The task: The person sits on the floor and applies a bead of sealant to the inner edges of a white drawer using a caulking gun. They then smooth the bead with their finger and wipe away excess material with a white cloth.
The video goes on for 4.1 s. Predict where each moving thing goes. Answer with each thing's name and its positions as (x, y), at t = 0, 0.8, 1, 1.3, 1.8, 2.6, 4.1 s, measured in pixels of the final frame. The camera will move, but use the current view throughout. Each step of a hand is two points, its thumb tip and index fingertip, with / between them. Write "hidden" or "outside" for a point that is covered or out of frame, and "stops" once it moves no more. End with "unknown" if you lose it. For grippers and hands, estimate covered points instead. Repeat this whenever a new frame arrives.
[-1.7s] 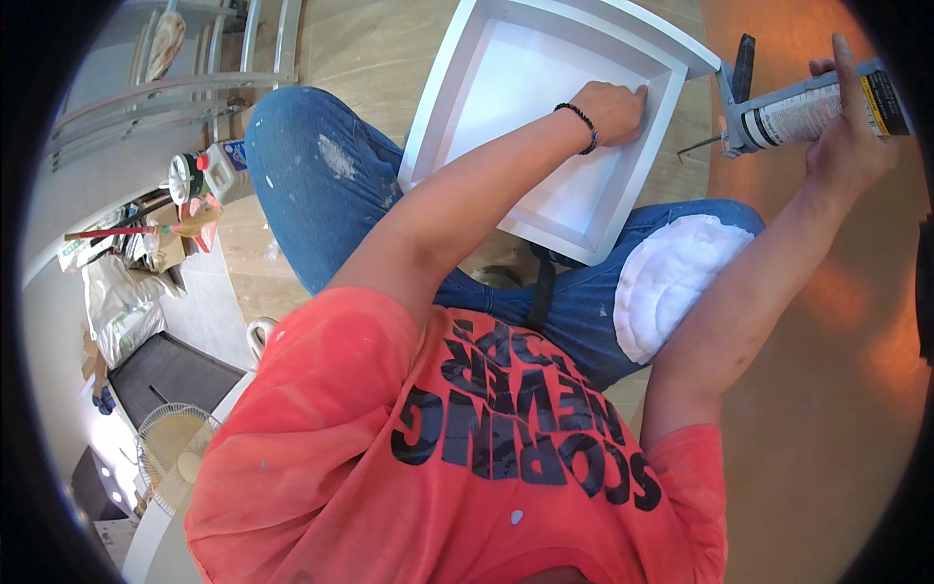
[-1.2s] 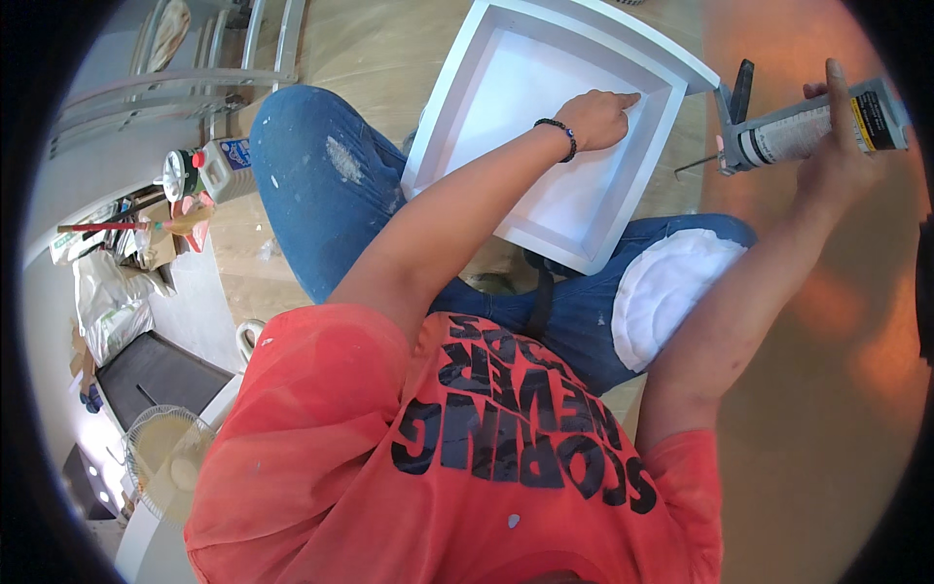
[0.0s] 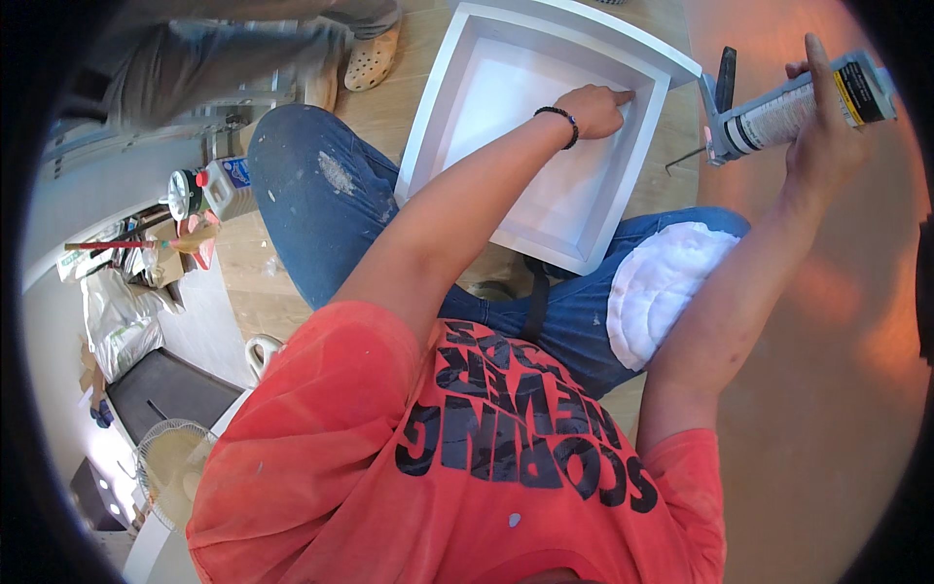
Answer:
left hand: (607, 112)/(629, 92) (582, 132)/(601, 115) (600, 121)/(619, 103) (615, 123)/(635, 101) (600, 165)/(615, 150) (580, 182)/(599, 162) (608, 143)/(625, 117)
right hand: (808, 45)/(812, 49) (807, 48)/(820, 62) (811, 56)/(825, 71) stops

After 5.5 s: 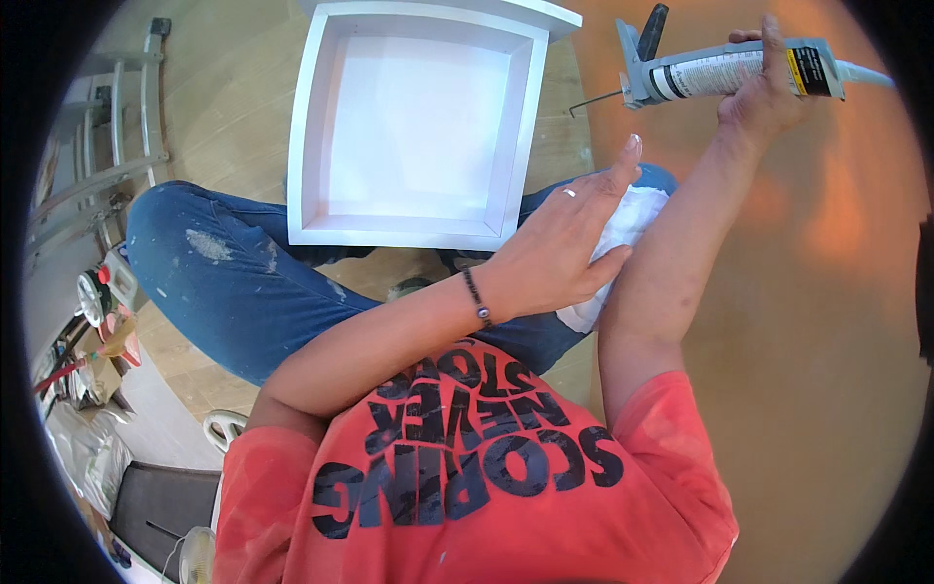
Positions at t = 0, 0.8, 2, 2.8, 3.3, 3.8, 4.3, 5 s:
grey caulking gun with sealant tube: (734, 73) (771, 125) (722, 83) (721, 78) (721, 82) (720, 79) (761, 104) (801, 181)
white cloth: (625, 231) (484, 152) (507, 113) (496, 169) (504, 120) (501, 171) (396, 145) (144, 209)
left hand: (624, 253)/(630, 141) (476, 131)/(455, 51) (516, 78)/(501, 60) (513, 134)/(509, 106) (513, 78)/(504, 58) (505, 162)/(497, 139) (380, 77)/(363, 54) (105, 169)/(116, 115)
right hand: (762, 23)/(781, 39) (820, 95)/(816, 105) (749, 33)/(756, 44) (743, 27)/(757, 40) (742, 30)/(757, 44) (744, 24)/(760, 37) (796, 60)/(811, 79) (805, 103)/(837, 101)

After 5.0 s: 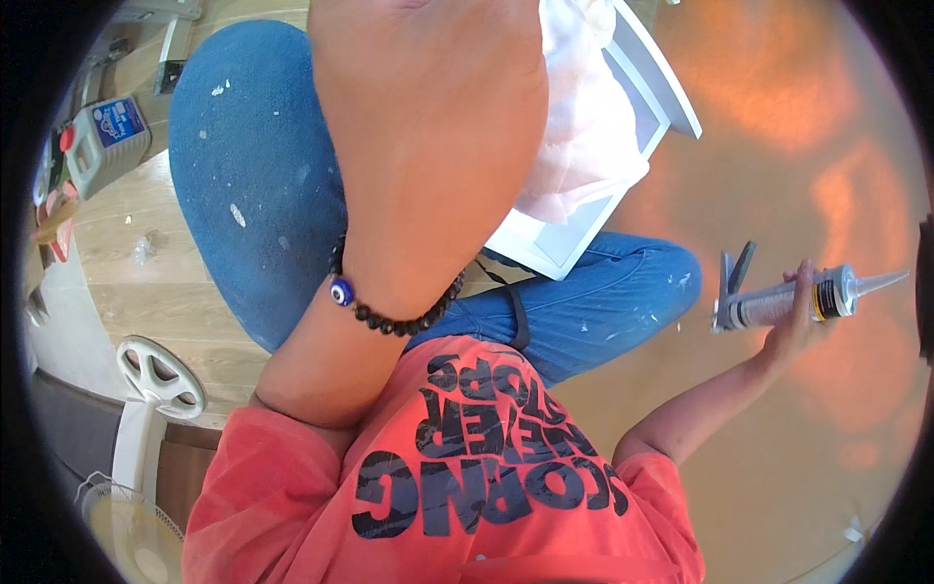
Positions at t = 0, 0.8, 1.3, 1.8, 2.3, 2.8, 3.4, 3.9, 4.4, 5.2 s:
grey caulking gun with sealant tube: (781, 302) (736, 368) (715, 331) (710, 306) (716, 358) (744, 416) (751, 377) (759, 370) (769, 362) (804, 416)
white cloth: (584, 117) (614, 142) (672, 251) (650, 335) (715, 329) (787, 405) (791, 364) (799, 360) (807, 358) (803, 385)
left hand: outside (617, 42)/outside (702, 212)/(705, 161) (732, 261)/(739, 210) (767, 261)/(761, 217) (686, 323)/(759, 301) (672, 311)/(715, 318) (663, 302)/(706, 304) (664, 294)/(707, 292) (787, 304)/(831, 258)
right hand: (806, 265)/(824, 269) (750, 327)/(777, 312) (698, 331)/(730, 301) (682, 329)/(727, 296) (706, 349)/(733, 323) (795, 431)/(807, 406) (807, 383)/(815, 348) (815, 378)/(821, 343) (821, 380)/(829, 338) (791, 409)/(822, 382)

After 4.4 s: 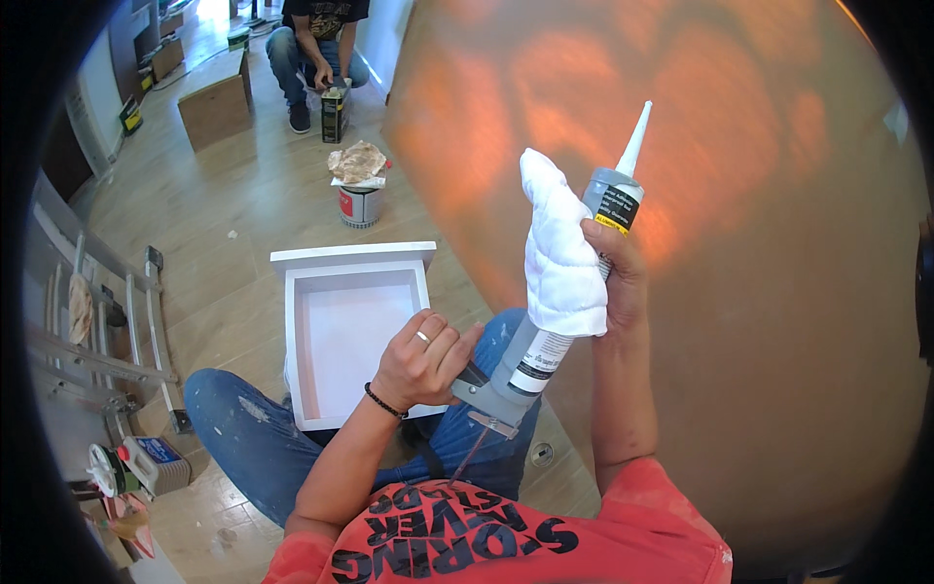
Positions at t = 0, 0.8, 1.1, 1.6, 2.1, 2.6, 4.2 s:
grey caulking gun with sealant tube: (572, 292) (611, 270) (565, 317) (548, 326) (551, 314) (543, 200) (504, 235)
white cloth: (562, 248) (552, 270) (529, 322) (528, 338) (525, 330) (517, 163) (481, 213)
left hand: (462, 359)/(475, 326) (371, 301)/(379, 243) (374, 296)/(412, 243) (381, 329)/(420, 288) (352, 322)/(384, 280) (373, 315)/(373, 293) (402, 330)/(414, 324)
right hand: (595, 230)/(566, 207) (569, 294)/(582, 234) (539, 343)/(545, 290) (534, 355)/(534, 300) (532, 335)/(535, 278) (521, 148)/(542, 125) (486, 198)/(497, 184)

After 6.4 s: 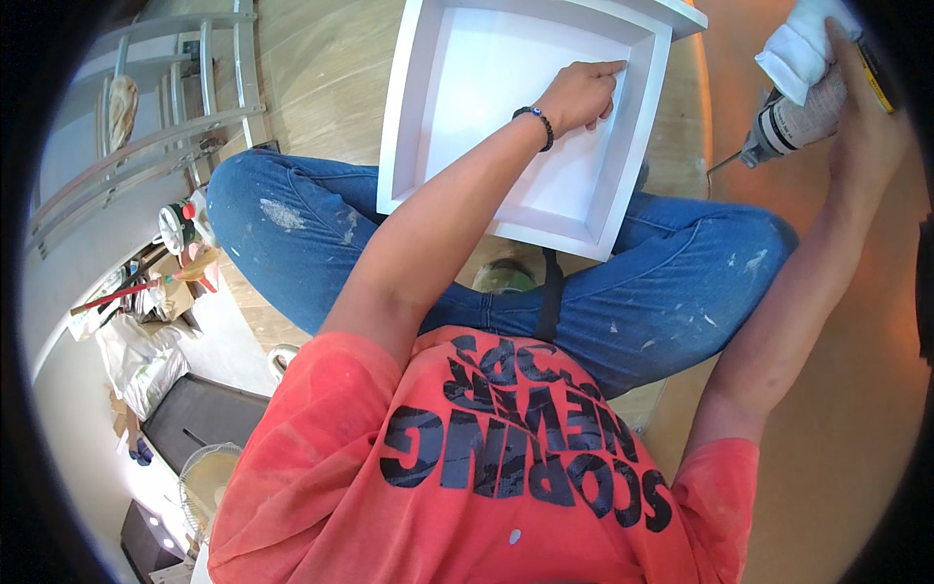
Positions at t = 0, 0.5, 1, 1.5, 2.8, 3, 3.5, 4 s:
grey caulking gun with sealant tube: hidden hidden hidden (817, 104) (818, 99) (818, 96) (816, 95) (785, 127)
left hand: (610, 82)/(622, 69) (595, 126)/(616, 104) (581, 138)/(601, 126) (606, 67)/(620, 51) (595, 133)/(611, 113) (580, 169)/(599, 158) (609, 75)/(625, 59) (597, 74)/(613, 61)

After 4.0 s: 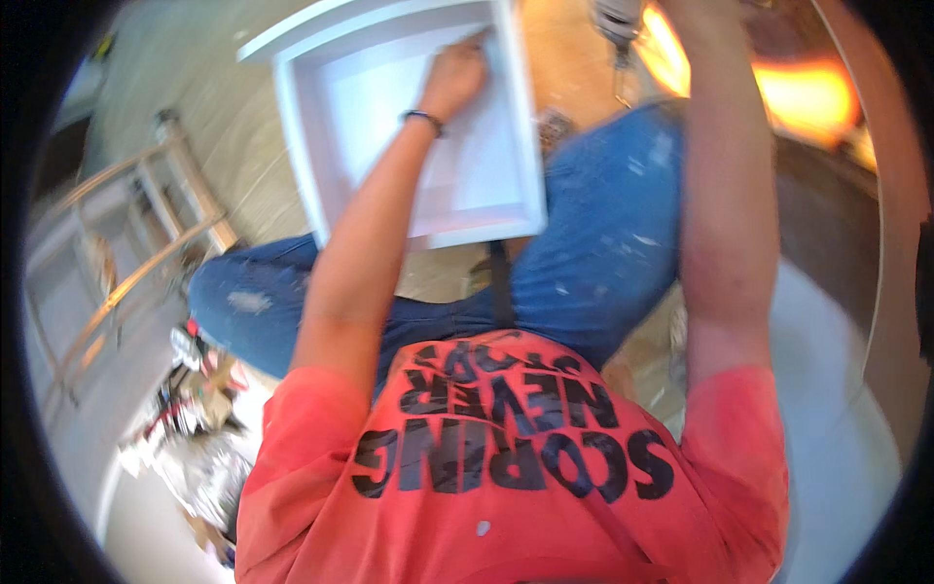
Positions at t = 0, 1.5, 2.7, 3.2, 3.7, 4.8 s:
grey caulking gun with sealant tube: (619, 12) outside hidden outside outside outside
left hand: (478, 61)/(490, 42) (478, 78)/(489, 58) (510, 142)/(518, 118) (496, 69)/(499, 38) (508, 180)/(518, 153) (482, 68)/(485, 40)

